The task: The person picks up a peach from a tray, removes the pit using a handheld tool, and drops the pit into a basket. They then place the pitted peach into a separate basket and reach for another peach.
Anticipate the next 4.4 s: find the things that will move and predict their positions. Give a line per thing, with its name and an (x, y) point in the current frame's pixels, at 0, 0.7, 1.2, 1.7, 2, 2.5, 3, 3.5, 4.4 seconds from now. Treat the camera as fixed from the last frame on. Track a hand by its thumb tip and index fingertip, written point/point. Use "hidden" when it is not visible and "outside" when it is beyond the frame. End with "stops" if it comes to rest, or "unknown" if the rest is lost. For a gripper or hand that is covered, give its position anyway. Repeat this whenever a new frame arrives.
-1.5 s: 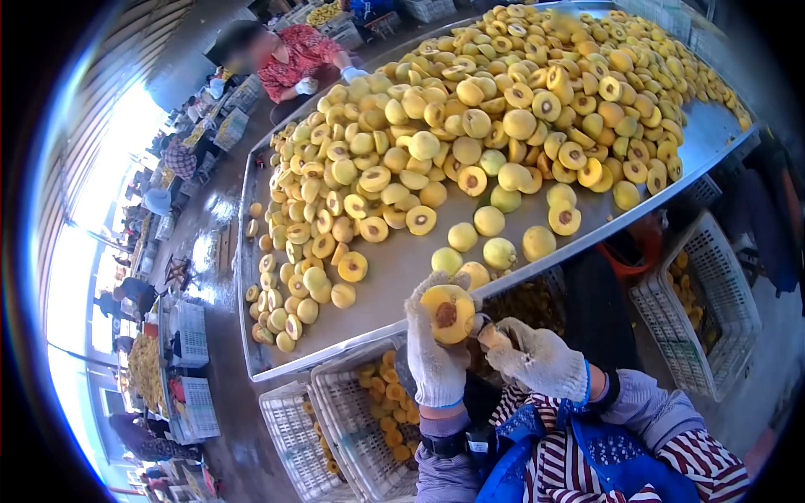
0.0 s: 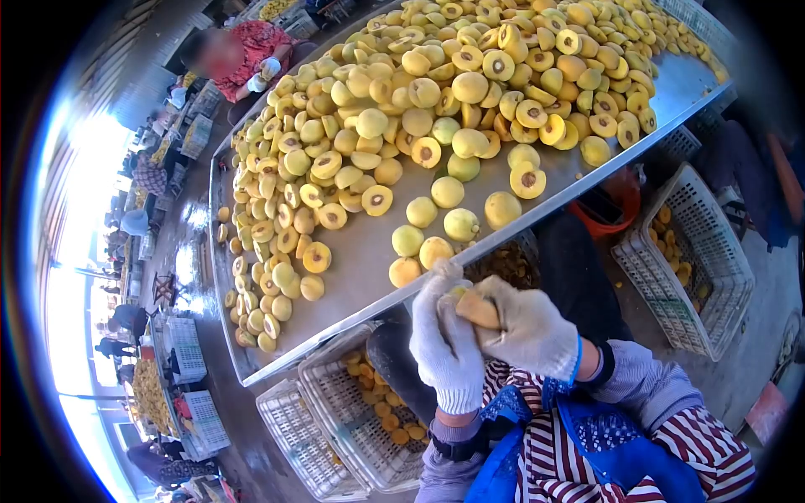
pitting knife with wooden handle: (475, 308) (469, 328) (476, 319) (485, 317) (494, 312) (502, 319) (523, 316) (527, 317) (511, 309)
yellow peach half: (455, 297) (441, 314) (461, 293) (474, 296) (480, 294) (491, 290) (521, 289) (530, 293) hidden
left hand: (443, 302)/(435, 274) (394, 329)/(410, 272) (432, 280)/(439, 254) (457, 276)/(452, 258) (468, 267)/(462, 257) (475, 286)/(471, 259) (518, 290)/(507, 254) (505, 292)/(518, 261) (356, 338)/(338, 332)
right hand: (459, 323)/(468, 294) (459, 353)/(463, 359) (476, 349)/(484, 369) (475, 340)/(490, 363) (489, 333)/(504, 360) (497, 342)/(504, 360) (524, 326)/(535, 362) (536, 320)/(556, 358) (525, 333)/(538, 359)

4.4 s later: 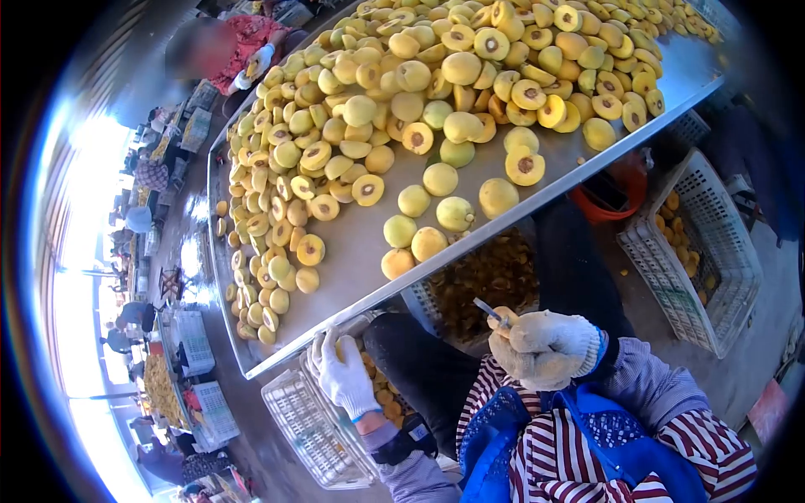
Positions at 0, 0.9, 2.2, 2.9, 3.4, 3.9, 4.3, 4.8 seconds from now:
pitting knife with wooden handle: (496, 316) (468, 288) (490, 315) (492, 308) (486, 329) (437, 366) (438, 349) (478, 317)
greenish-yellow peach half: (400, 230) (438, 269) (463, 297) (480, 279) (488, 297) (434, 323) hidden hidden
left hand: (345, 335)/(328, 329) (386, 242)/(440, 228) (409, 273)/(465, 252) (473, 266)/(475, 239) (442, 275)/(489, 250) (382, 302)/(443, 277) (365, 352)/(335, 324) (438, 320)/(438, 302)
right hand: (509, 343)/(524, 371) (457, 308)/(455, 307) (477, 333)/(485, 348) (486, 328)/(498, 356) (495, 335)/(517, 377) (461, 386)/(473, 410) (451, 371)/(476, 388) (463, 336)/(455, 323)

